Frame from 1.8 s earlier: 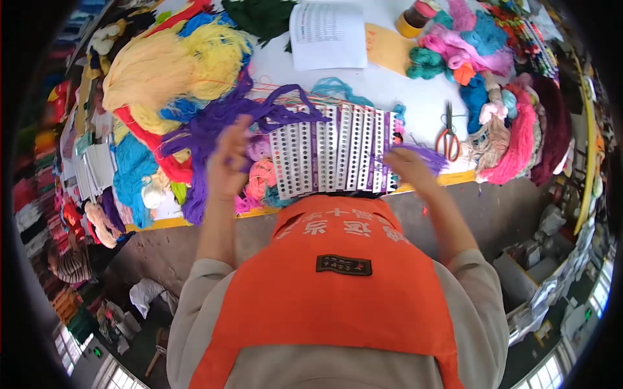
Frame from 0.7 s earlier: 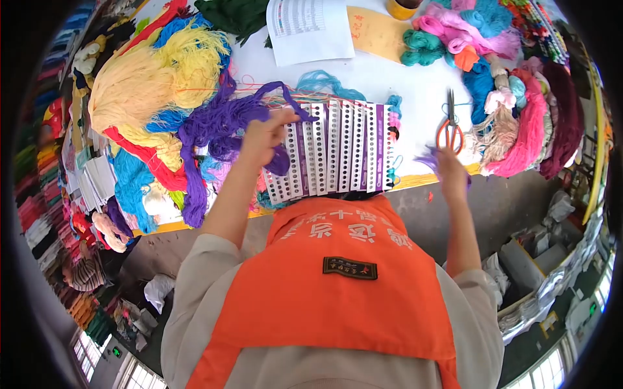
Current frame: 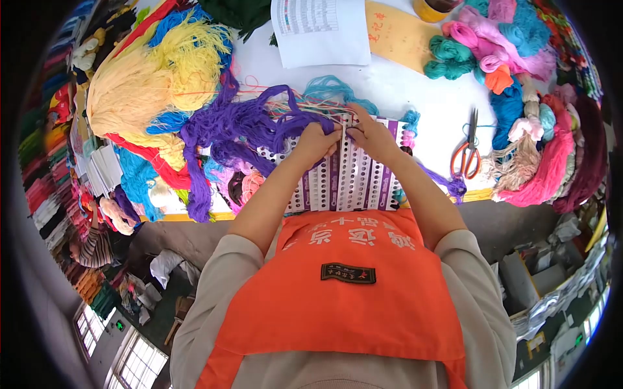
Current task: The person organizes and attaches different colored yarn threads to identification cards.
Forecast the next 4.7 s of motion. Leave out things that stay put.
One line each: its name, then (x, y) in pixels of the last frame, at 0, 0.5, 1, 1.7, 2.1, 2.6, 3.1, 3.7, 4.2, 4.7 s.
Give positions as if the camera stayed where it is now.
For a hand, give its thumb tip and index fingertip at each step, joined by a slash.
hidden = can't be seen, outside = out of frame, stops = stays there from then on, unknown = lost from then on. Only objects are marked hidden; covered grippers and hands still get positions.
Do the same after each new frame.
purple yarn bundle: (287, 128) (291, 126) (285, 131) (296, 131) (258, 120) (290, 119) (263, 132) (261, 172) (238, 263) (228, 284)
left hand: (342, 134)/(342, 140) (342, 132)/(344, 135) (321, 121)/(320, 130) (350, 143)/(348, 146) (217, 105)/(222, 103) (340, 136)/(338, 132) (247, 114)/(257, 123) (251, 170)/(289, 156) (241, 271)/(257, 258) (213, 290)/(240, 280)
right hand: (351, 130)/(351, 115) (353, 131)/(353, 118) (352, 131)/(353, 119) (349, 139)/(352, 117) (345, 136)/(353, 116) (349, 128)/(353, 118) (349, 121)/(354, 119) (303, 180)/(301, 173) (270, 266)/(267, 259) (259, 288)/(256, 281)

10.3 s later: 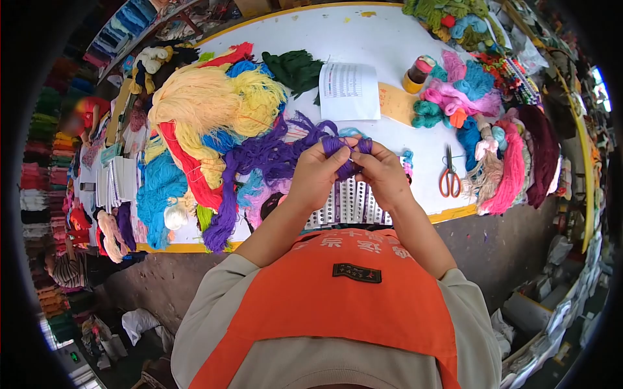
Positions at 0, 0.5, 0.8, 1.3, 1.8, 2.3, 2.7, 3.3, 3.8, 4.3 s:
purple yarn bundle: (345, 156) (323, 156) (293, 159) (302, 159) (248, 162) (254, 161) (295, 161) (329, 162) (333, 153) (337, 150)
left hand: (343, 145)/(355, 140) (280, 128)/(294, 133) (186, 125)/(192, 126) (215, 134)/(213, 137) (151, 180)/(147, 187) (154, 188)/(152, 197) (340, 177)/(349, 154) (353, 174)/(354, 177) (370, 158)/(370, 162) (376, 159)/(377, 163)
right hand: (355, 154)/(350, 147) (384, 168)/(375, 165) (451, 187)/(448, 196) (475, 181)/(473, 184) (500, 205)/(505, 207) (492, 201)/(495, 205) (383, 171)/(371, 185) (448, 173)/(443, 174) (396, 159)/(395, 158) (383, 157)/(381, 150)

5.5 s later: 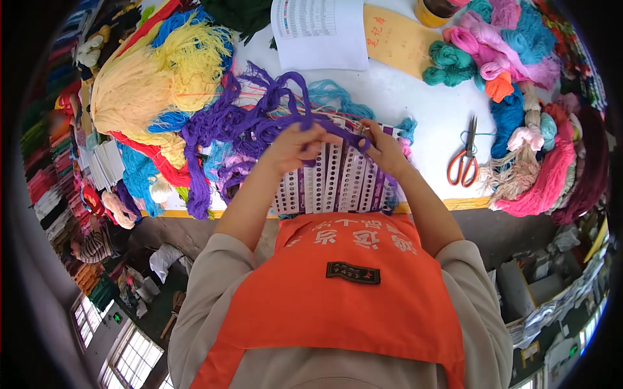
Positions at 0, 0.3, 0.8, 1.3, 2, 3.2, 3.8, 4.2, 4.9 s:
purple yarn bundle: (297, 122) (250, 118) (290, 109) (250, 124) (223, 243) (203, 273) (207, 272) (214, 275) (223, 266)
left hand: (317, 128)/(322, 134) (220, 105)/(228, 102) (335, 136)/(322, 135) (223, 116)/(243, 116) (223, 255)/(258, 231) (207, 281)/(225, 267) (208, 284)/(228, 267) (193, 279)/(229, 263) (201, 259)/(233, 247)
right hand: (360, 144)/(365, 122) (358, 145)/(363, 124) (358, 131)/(363, 122) (356, 129)/(363, 120) (254, 254)/(253, 247) (234, 288)/(230, 281) (229, 281)/(228, 269) (227, 283)/(227, 268) (244, 274)/(243, 271)

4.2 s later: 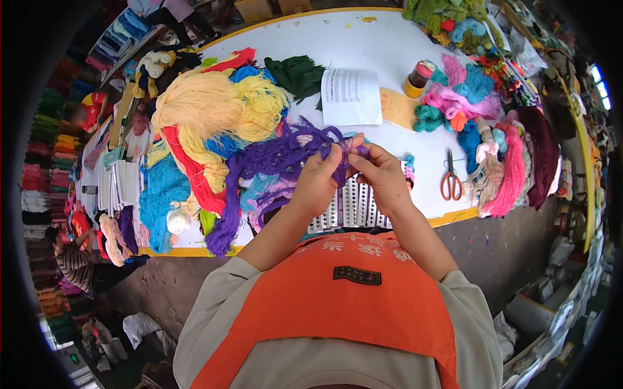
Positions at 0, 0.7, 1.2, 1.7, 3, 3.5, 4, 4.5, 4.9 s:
purple yarn bundle: (339, 158) (342, 158) (344, 158) (346, 160) (345, 162) (346, 167) (277, 176) (243, 185) (335, 168)
left hand: (333, 143)/(358, 140) (333, 143)/(355, 142) (343, 146)/(364, 141) (331, 137)/(361, 140) (338, 144)/(363, 143) (334, 145)/(362, 146) (177, 151)/(179, 155) (117, 167)/(124, 156) (380, 187)/(385, 171)
right hand: (355, 154)/(351, 151) (365, 150)/(363, 152) (353, 156)/(350, 150) (358, 154)/(354, 152) (358, 161)/(355, 159) (366, 161)/(360, 155) (457, 196)/(454, 202) (517, 213)/(513, 215) (394, 184)/(390, 197)

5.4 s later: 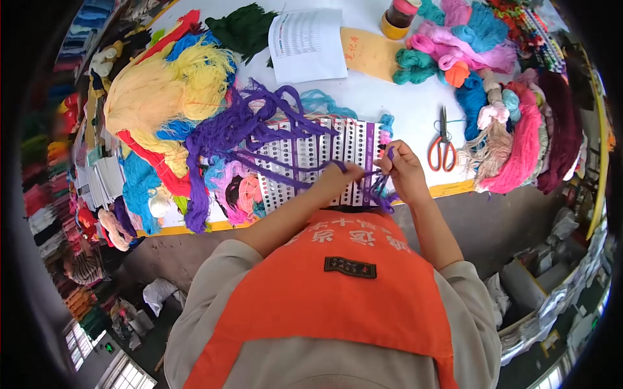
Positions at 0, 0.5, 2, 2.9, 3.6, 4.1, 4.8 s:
purple yarn bundle: (311, 170) (300, 129) (310, 125) (306, 118) (282, 108) (260, 140) (201, 201)
left hand: (359, 172)/(361, 177) (352, 130)/(351, 136) (353, 145)/(355, 143) (351, 128)/(347, 126) (266, 100)/(278, 103) (244, 130)/(268, 119) (177, 184)/(206, 179)
right hand: (392, 149)/(388, 153) (362, 134)/(361, 130) (359, 134)/(362, 118) (355, 136)/(359, 120) (357, 123)/(361, 122) (289, 143)/(288, 135) (219, 192)/(216, 192)

